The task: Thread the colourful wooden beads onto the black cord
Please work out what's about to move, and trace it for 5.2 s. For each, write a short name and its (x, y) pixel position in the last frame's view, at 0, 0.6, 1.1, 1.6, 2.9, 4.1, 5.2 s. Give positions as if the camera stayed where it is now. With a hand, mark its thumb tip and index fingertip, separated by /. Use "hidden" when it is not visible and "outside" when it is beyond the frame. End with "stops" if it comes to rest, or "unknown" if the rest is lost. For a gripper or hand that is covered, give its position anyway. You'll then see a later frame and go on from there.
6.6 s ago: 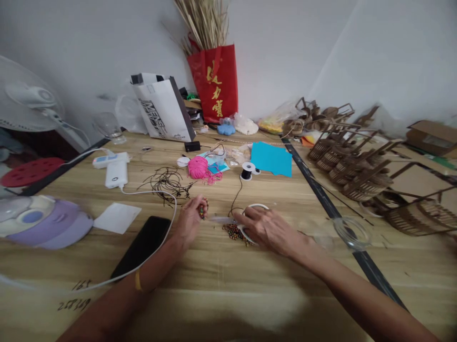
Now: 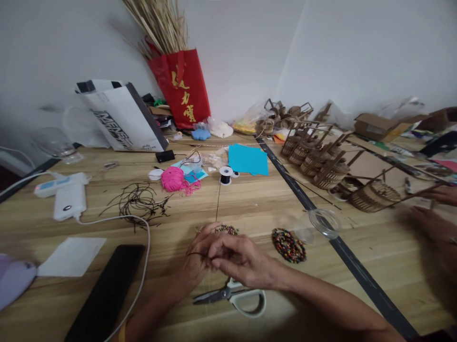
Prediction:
black cord: (217, 217) (220, 221) (221, 242) (218, 252) (221, 242) (237, 243) (242, 222)
left hand: (224, 249)/(227, 233) (214, 247)/(228, 249) (206, 288)/(230, 312) (211, 318)/outside (199, 308)/(221, 312) (236, 274)/(242, 286) (220, 252)/(216, 263)
right hand: (214, 265)/(211, 265) (230, 198)/(221, 189) (242, 188)/(236, 185) (227, 185)/(232, 178) (233, 282)/(233, 285) (248, 270)/(249, 274) (244, 262)/(238, 252)

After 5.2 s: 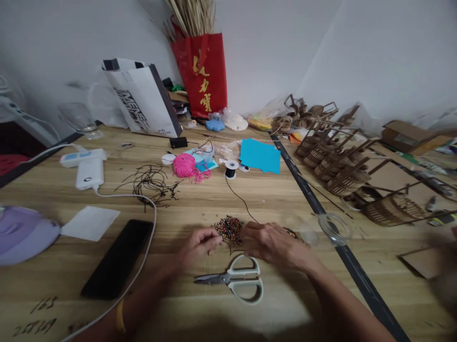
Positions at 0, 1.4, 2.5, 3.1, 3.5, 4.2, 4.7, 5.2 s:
black cord: (248, 214) (254, 217) (261, 222) (259, 221) (259, 221) (262, 223) stops
left hand: (225, 238)/(219, 248) (240, 306)/(237, 302) (220, 225)/(216, 241) (221, 229)/(221, 242) (229, 241)/(231, 255) (226, 241)/(219, 255) (232, 249)/(222, 263) (228, 244)/(219, 258)
right hand: (246, 252)/(241, 242) (261, 219)/(263, 224) (238, 265)/(231, 261) (243, 257)/(245, 258) (241, 269)/(239, 258) (234, 255)/(236, 256) (226, 256)/(230, 252) (232, 250)/(232, 255)

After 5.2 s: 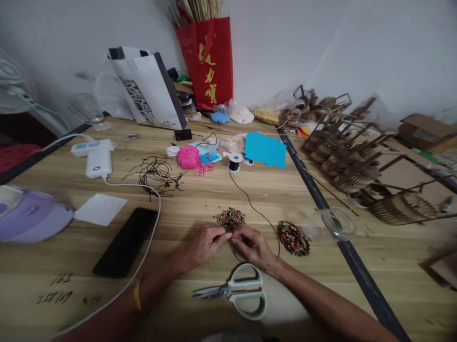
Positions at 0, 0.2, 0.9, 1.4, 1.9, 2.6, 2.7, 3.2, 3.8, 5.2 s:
small wooden bead: hidden hidden hidden hidden (224, 220) (231, 233) stops
left hand: (229, 234)/(220, 246) (224, 224)/(221, 238) (214, 214)/(216, 214) (214, 218)/(217, 220) (225, 224)/(224, 223) (232, 236)/(228, 233) stops
right hand: (233, 240)/(233, 244) (237, 237)/(236, 241) (241, 230)/(240, 233) (241, 226)/(241, 225) (238, 231)/(237, 233) (236, 237)/(234, 240) stops

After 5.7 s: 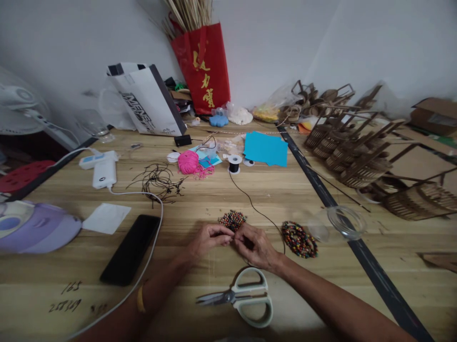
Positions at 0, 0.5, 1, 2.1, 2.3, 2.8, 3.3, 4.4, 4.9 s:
left hand: (232, 240)/(234, 237) (234, 243)/(230, 237) (233, 243)/(229, 238) (233, 244)/(230, 239) (233, 244)/(230, 239) (233, 244)/(230, 239) (234, 245)/(231, 239) (244, 243)/(245, 246) (246, 239)/(246, 248)

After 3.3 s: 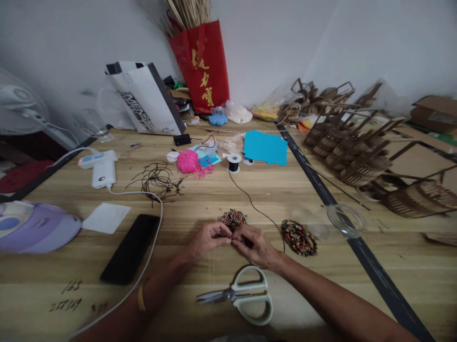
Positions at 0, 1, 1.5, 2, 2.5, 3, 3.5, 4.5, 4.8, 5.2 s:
black cord: (266, 216) (268, 219) (268, 218) (267, 217) (266, 216) (266, 216) (264, 217) (249, 197) stops
left hand: (234, 244)/(231, 238) (244, 241)/(245, 244) (246, 238)/(246, 247) unknown

